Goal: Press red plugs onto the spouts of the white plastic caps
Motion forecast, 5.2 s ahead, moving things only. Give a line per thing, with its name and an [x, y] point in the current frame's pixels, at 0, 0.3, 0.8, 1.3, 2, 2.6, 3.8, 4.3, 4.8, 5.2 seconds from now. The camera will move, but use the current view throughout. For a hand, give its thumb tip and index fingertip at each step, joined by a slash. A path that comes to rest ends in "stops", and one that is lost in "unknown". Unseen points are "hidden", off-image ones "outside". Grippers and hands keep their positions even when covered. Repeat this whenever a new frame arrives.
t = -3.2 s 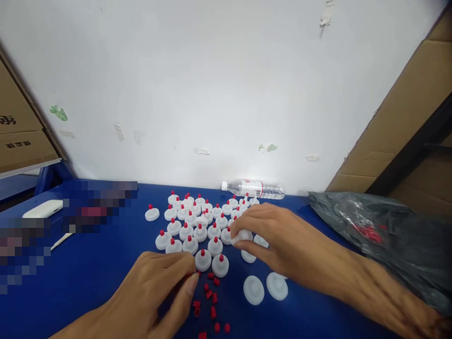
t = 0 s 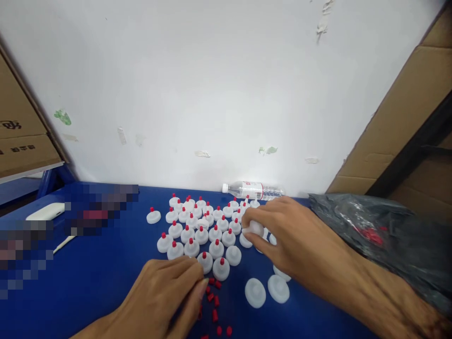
white plastic spout cap: [256, 227] [261, 246] hidden hidden hidden hidden hidden hidden hidden hidden
white plastic spout cap: [221, 268] [221, 268] [221, 269] [229, 260] [230, 256] [229, 276] hidden [228, 273] stops
white plastic spout cap: [235, 227] [235, 227] [235, 227] [235, 227] [235, 227] [235, 227] [235, 227] [235, 227] [234, 227] [231, 251]
left hand: [194, 282]/[202, 296] [195, 282]/[208, 293] [196, 285]/[215, 271] [203, 280]/[210, 265] [186, 273]/[198, 277] [194, 286]/[210, 297] [192, 284]/[201, 291] [199, 282]/[207, 289] [197, 285]/[212, 282] [194, 272]/[201, 259]
right hand: [251, 235]/[247, 238] [256, 251]/[253, 254] [232, 259]/[226, 256] [224, 267]/[217, 264] [231, 250]/[216, 246] [228, 277]/[229, 277] [214, 282]/[216, 297] [229, 239]/[223, 242] [235, 227]/[232, 232] [218, 269]/[214, 250]

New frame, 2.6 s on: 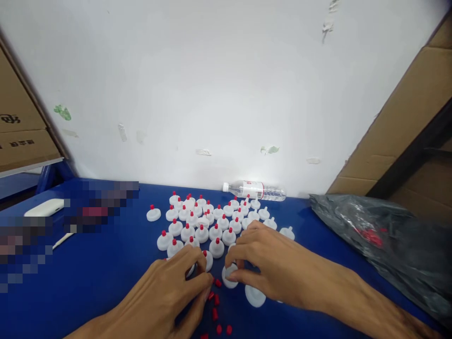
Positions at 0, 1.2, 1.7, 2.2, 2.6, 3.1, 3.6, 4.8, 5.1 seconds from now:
white plastic spout cap: [236, 225] [236, 225] [236, 226] [235, 226] [233, 250] [236, 231] [238, 217] [237, 227] [237, 227]
white plastic spout cap: [244, 210] [244, 210] [244, 210] [244, 210] [244, 210] [244, 210] hidden [252, 215] [249, 217]
left hand: [195, 284]/[210, 296] [193, 282]/[202, 289] [200, 281]/[208, 287] [198, 283]/[213, 280] [195, 270]/[202, 258] [198, 284]/[199, 303] [196, 275]/[203, 286] [195, 275]/[216, 268] [201, 270]/[207, 260]
right hand: [229, 276]/[230, 276] [216, 281]/[218, 296] [230, 238]/[224, 241] [237, 226]/[233, 231] [220, 267]/[216, 249] [209, 291]/[203, 300] [240, 219]/[236, 220] [240, 222]/[241, 215] [213, 281]/[218, 281]

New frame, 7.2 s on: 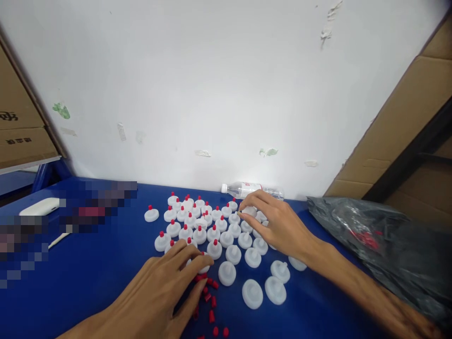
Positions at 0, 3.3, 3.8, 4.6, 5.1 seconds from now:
white plastic spout cap: [249, 212] [200, 301] [238, 236] [241, 211] [240, 212]
left hand: [194, 275]/[213, 262] [180, 302]/[180, 310] [171, 241]/[162, 273] [198, 283]/[213, 291] [194, 285]/[211, 291]
right hand: [243, 214]/[239, 210] outside/[218, 294] [228, 241]/[253, 227] [247, 210]/[236, 207] [246, 210]/[235, 206]

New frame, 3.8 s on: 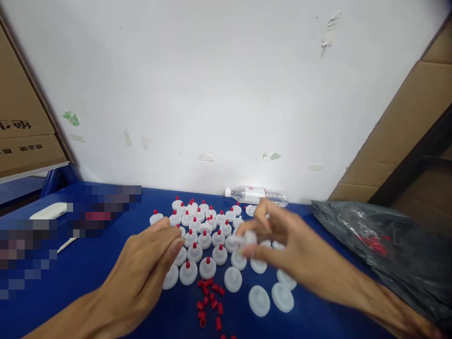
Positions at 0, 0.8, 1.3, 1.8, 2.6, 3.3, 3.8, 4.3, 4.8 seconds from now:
white plastic spout cap: [244, 242] [245, 215] [244, 216] [244, 216] [244, 216] hidden hidden hidden hidden
white plastic spout cap: [251, 210] hidden hidden [257, 212] [227, 260] [252, 201] [252, 208] hidden hidden
white plastic spout cap: [237, 210] [237, 210] [237, 210] [237, 210] [237, 210] [237, 210] [237, 210] [236, 210] [211, 262]
left hand: [178, 247]/[169, 278] [204, 290]/[219, 297] [200, 291]/[218, 297] [216, 297]/[215, 306] [208, 272]/[208, 252] [191, 250]/[190, 264] [203, 289]/[219, 292] [207, 295]/[216, 297] [200, 258]/[198, 246]
right hand: [234, 247]/[259, 232] [251, 215]/[239, 211] [250, 215]/[239, 210] [256, 210]/[252, 212] [230, 275]/[219, 255] [251, 209]/[245, 195] [248, 204]/[248, 195] [238, 205]/[240, 215] [216, 267]/[210, 244]

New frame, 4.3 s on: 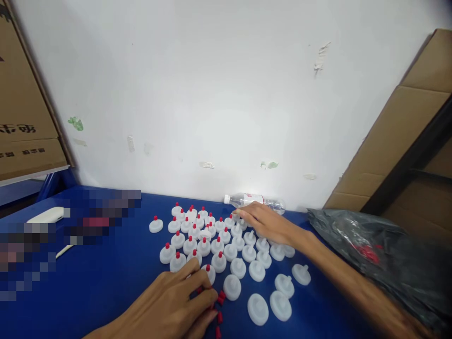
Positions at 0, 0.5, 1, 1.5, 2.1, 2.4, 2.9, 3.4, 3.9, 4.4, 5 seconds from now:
white plastic spout cap: [236, 218] [213, 268] [225, 225] [236, 212] hidden hidden hidden hidden hidden hidden hidden
white plastic spout cap: hidden hidden hidden [229, 223] [232, 220] [230, 239] [229, 228] [229, 220] hidden hidden hidden
left hand: [208, 303]/[217, 306] [202, 265]/[200, 252] [185, 252]/[177, 278] [205, 283]/[212, 291] [217, 306]/[218, 309] [196, 272]/[209, 257] [183, 276]/[203, 267] [204, 290]/[207, 308] [207, 297]/[223, 300] [216, 308]/[214, 316] [196, 265]/[206, 267]
right hand: [238, 212]/[239, 222] [218, 274]/[212, 251] [228, 238]/[216, 249] [237, 213]/[232, 218] [232, 220]/[228, 221] [221, 248]/[212, 222] [229, 248]/[211, 234] [232, 221]/[222, 220] [233, 220]/[233, 230] [230, 221]/[229, 229] [229, 222]/[226, 221]

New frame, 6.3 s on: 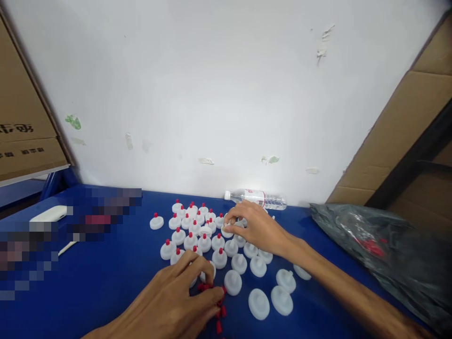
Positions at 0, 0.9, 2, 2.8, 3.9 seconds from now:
white plastic spout cap: [218, 242] [210, 254] [225, 233] [219, 242] hidden
white plastic spout cap: [220, 258] [220, 258] [220, 258] [220, 258] [221, 243]
small red plug: [219, 235] [199, 260] hidden hidden hidden
left hand: [207, 296]/[222, 300] [202, 266]/[194, 271] [208, 294]/[225, 299] [196, 265]/[211, 261] [183, 257]/[184, 283]
right hand: [223, 230]/[225, 228] [210, 255]/[203, 255] [216, 237]/[217, 237] [221, 247]/[219, 250] [223, 243]/[216, 243]

